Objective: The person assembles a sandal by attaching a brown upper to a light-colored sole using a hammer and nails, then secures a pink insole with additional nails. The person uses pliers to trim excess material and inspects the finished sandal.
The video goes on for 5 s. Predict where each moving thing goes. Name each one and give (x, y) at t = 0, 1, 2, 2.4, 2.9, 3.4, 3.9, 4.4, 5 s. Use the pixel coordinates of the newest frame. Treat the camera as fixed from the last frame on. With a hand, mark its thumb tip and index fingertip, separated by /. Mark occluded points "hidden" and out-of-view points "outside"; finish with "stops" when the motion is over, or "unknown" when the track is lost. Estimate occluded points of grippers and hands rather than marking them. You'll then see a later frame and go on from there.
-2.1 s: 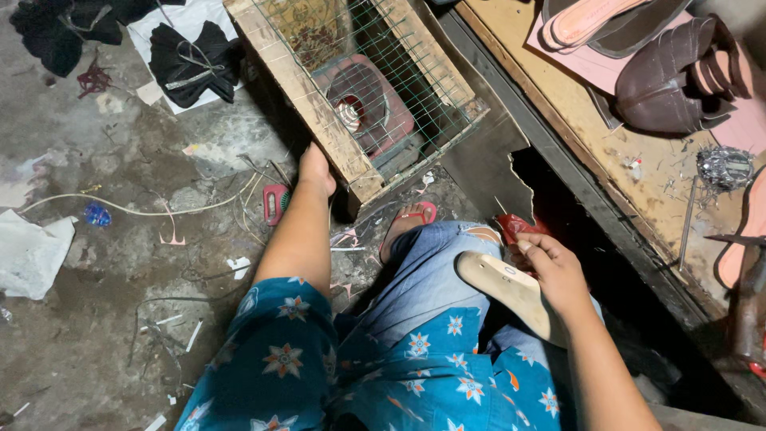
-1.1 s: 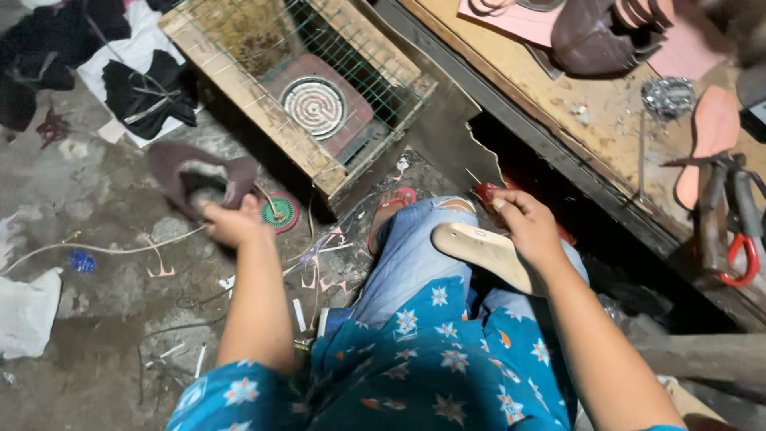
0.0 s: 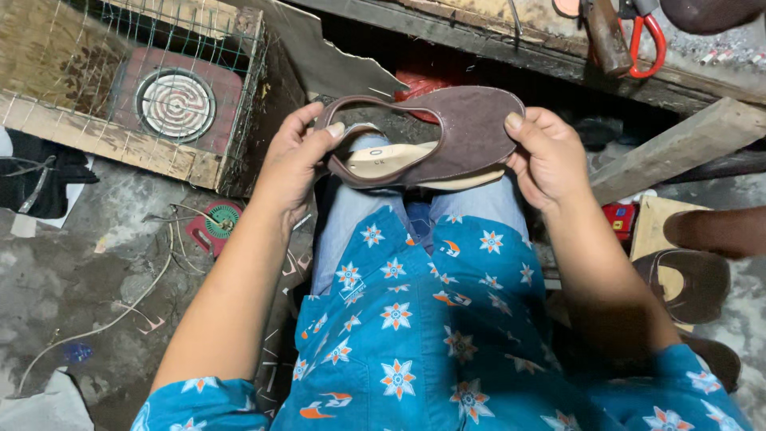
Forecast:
brown leather shoe upper: (440, 136) (445, 168) (463, 172) (460, 173) (461, 174) (490, 155) (434, 178) (416, 158) (365, 156)
cream shoe last with pink insole: (419, 165) (414, 172) (435, 173) (432, 174) (433, 176) (477, 197) (436, 217) (424, 196) (349, 135)
left hand: (334, 129)/(324, 105) (342, 166)/(333, 156) (362, 163)/(365, 159) (358, 162)/(374, 166) (358, 170)/(368, 168) (419, 237)/(437, 225) (441, 121)/(434, 102) (413, 87)/(414, 84) (312, 96)/(328, 96)
right hand: (516, 119)/(513, 120) (505, 160)/(505, 162) (531, 163)/(534, 164) (529, 165)/(532, 164) (531, 161)/(533, 164) (531, 67)/(534, 70) (425, 67)/(431, 68) (437, 58)/(433, 52) (417, 190)/(414, 190)

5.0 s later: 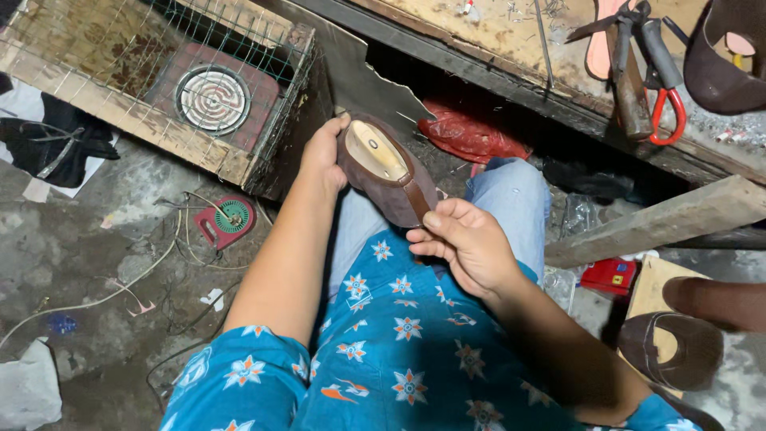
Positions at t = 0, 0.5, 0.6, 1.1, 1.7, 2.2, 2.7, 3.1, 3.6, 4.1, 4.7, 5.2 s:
brown leather shoe upper: (389, 176) (375, 169) (374, 170) (370, 174) (372, 176) (371, 171) (370, 172) (372, 171) (370, 175) (372, 175) (370, 174) (375, 183)
cream shoe last with pink insole: (378, 154) (358, 164) (354, 165) (349, 171) (359, 179) (356, 177) (357, 179) (365, 180) (361, 184) (363, 185) (358, 182) (366, 165)
left hand: (347, 113)/(361, 115) (318, 122)/(335, 114) (315, 124)/(333, 114) (317, 129)/(336, 122) (318, 132)/(337, 124) (312, 135)/(332, 125) (312, 135)/(331, 125) (314, 135)/(328, 128) (318, 134)/(336, 127) (319, 135)/(337, 128) (314, 135)/(333, 126) (340, 120)/(354, 123)
right hand: (436, 215)/(433, 214) (440, 210)/(444, 206) (439, 212)/(436, 201) (423, 222)/(424, 215) (428, 223)/(432, 212) (432, 221)/(431, 214) (432, 225)/(432, 219) (440, 228)/(437, 220) (428, 235)/(428, 235) (430, 237)/(443, 223) (431, 232)/(441, 213) (415, 230)/(420, 212)

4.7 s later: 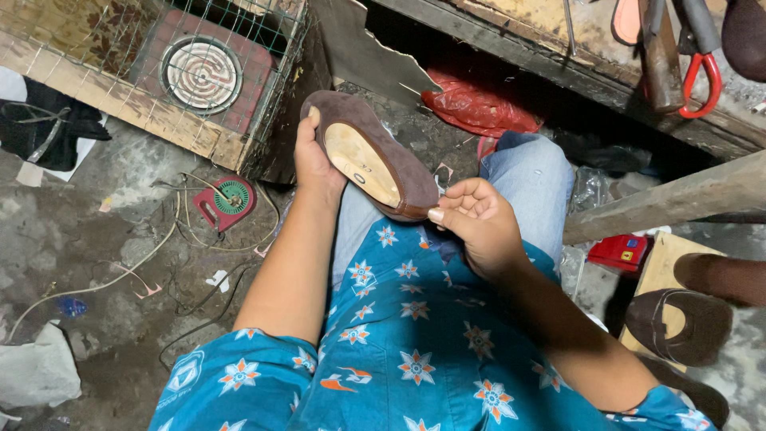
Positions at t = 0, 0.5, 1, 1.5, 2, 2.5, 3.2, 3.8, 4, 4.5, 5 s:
brown leather shoe upper: (373, 153) (380, 163) (380, 156) (381, 154) (382, 157) (380, 152) (375, 161) (370, 168) (372, 163) (376, 75) (452, 104)
cream shoe last with pink insole: (361, 163) (370, 144) (375, 148) (385, 153) (390, 159) (371, 137) (366, 137) (360, 144) (373, 161) (399, 148) (455, 126)
left hand: (313, 112)/(332, 101) (340, 95)/(355, 97) (333, 97)/(344, 98) (332, 104)/(338, 103) (338, 102)/(344, 104) (331, 95)/(342, 94) (343, 90)/(356, 92) (346, 93)/(363, 99) (337, 84)/(346, 90) (394, 76)/(363, 65) (473, 168)/(457, 124)
right hand: (440, 215)/(450, 194) (423, 214)/(428, 195) (433, 201)/(431, 178) (438, 189)/(432, 177) (439, 200)/(435, 177) (422, 198)/(417, 188) (408, 211)/(404, 218) (409, 169)/(395, 181) (426, 157)/(423, 155) (438, 107)/(433, 53) (481, 110)/(502, 63)

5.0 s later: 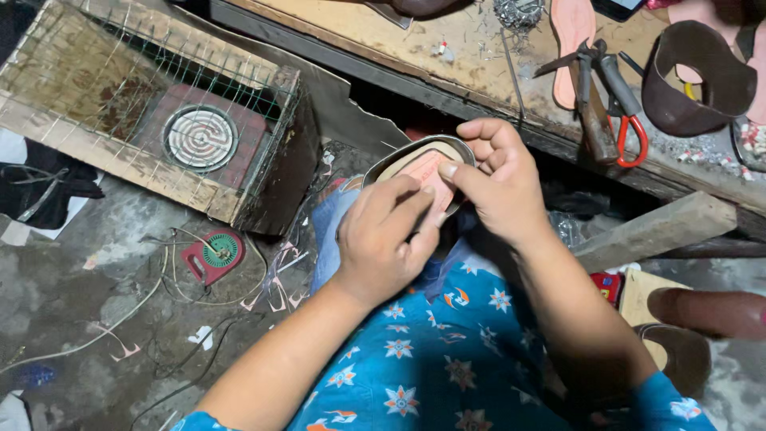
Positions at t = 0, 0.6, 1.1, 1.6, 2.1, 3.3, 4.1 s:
brown leather shoe upper: (421, 162) (451, 225) (440, 219) (448, 225) (448, 219) (380, 140) (428, 199)
cream shoe last with pink insole: (425, 180) (449, 236) (438, 228) (446, 232) (446, 228) (382, 148) (428, 203)
gray-handled pliers: (601, 74) (601, 74) (601, 74) (601, 74) (601, 74) (698, 55) (475, 247)
left hand: (442, 214)/(425, 178) (457, 203)/(451, 190) (443, 187)/(437, 175) (456, 192)/(446, 177) (454, 192)/(459, 173) (377, 109)/(372, 72) (429, 203)/(434, 158)
right hand: (447, 166)/(461, 129) (480, 184)/(471, 168) (467, 236)/(459, 219) (462, 156)/(457, 159) (463, 151)/(463, 152) (681, 68)/(687, 54) (467, 275)/(451, 252)

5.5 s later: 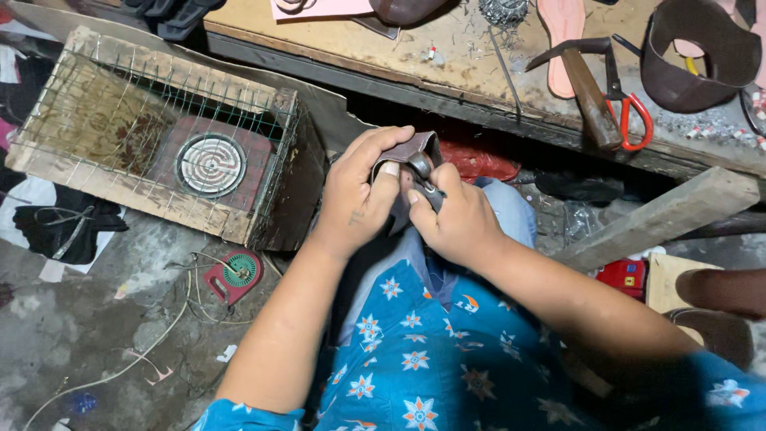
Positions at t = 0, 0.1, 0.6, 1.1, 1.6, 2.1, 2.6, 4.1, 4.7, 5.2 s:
brown leather shoe upper: (407, 162) (404, 159) (414, 171) (390, 180) (397, 171) (400, 172) (462, 182) (447, 241) (422, 171) (364, 174)
cream shoe last with pink insole: (403, 182) (400, 180) (410, 190) (403, 186) (410, 180) (408, 185) (452, 185) (440, 238) (420, 179) (366, 182)
gray-handled pliers: (426, 182) (419, 177) (425, 190) (411, 207) (424, 224) (501, 302) (509, 318) stops
wooden-handled hammer: (586, 92) (586, 92) (586, 92) (586, 92) (586, 92) (586, 92) (578, 83) (587, 261) (576, 121) (580, 83)
left hand: (389, 165)/(404, 133) (383, 160)/(397, 130) (388, 169)/(399, 135) (380, 177)/(380, 156) (387, 159)/(375, 141) (385, 152)/(373, 125) (464, 171)/(462, 146) (467, 225)/(468, 225) (421, 164)/(427, 136) (356, 161)/(343, 129)
right hand: (414, 198)/(435, 182) (406, 191)/(427, 174) (427, 222)/(450, 202) (409, 226)/(429, 206) (427, 250)/(428, 209) (496, 316)/(501, 277) (571, 109)/(598, 94) (556, 280)/(564, 278) (562, 162)/(588, 142) (567, 126)/(591, 110)

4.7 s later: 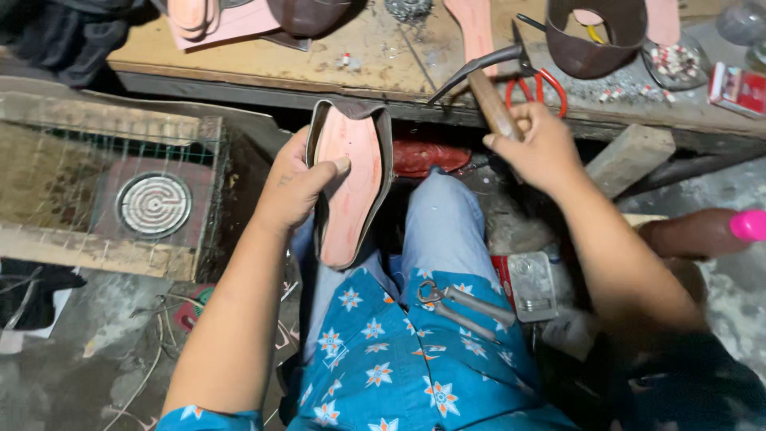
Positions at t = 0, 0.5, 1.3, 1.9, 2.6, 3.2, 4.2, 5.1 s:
brown leather shoe upper: (349, 177) (285, 191) (312, 185) (351, 227) (349, 231) (357, 220) (326, 224) (395, 227)
cream shoe last with pink insole: (349, 186) (290, 199) (317, 190) (346, 205) (357, 245) (360, 222) (331, 234) (357, 227)
gray-handled pliers: (462, 309) (462, 309) (402, 252) (368, 276) (351, 257) (350, 258) (395, 235) (468, 248)
wooden-handled hammer: (492, 102) (488, 64) (504, 92) stops
left hand: (346, 171)/(348, 141) (272, 181)/(255, 149) (269, 183)/(254, 165) (322, 261)/(312, 228) (313, 251)/(315, 227) (325, 259)/(324, 222) (302, 242)/(287, 210) (434, 232)/(427, 189)
right hand: (491, 143)/(512, 119) (490, 107)/(509, 88) (420, 279)/(387, 242) (373, 295)/(362, 282) (356, 267)/(361, 245) (366, 275)/(373, 255) (387, 247)/(395, 223) (463, 269)/(460, 238)

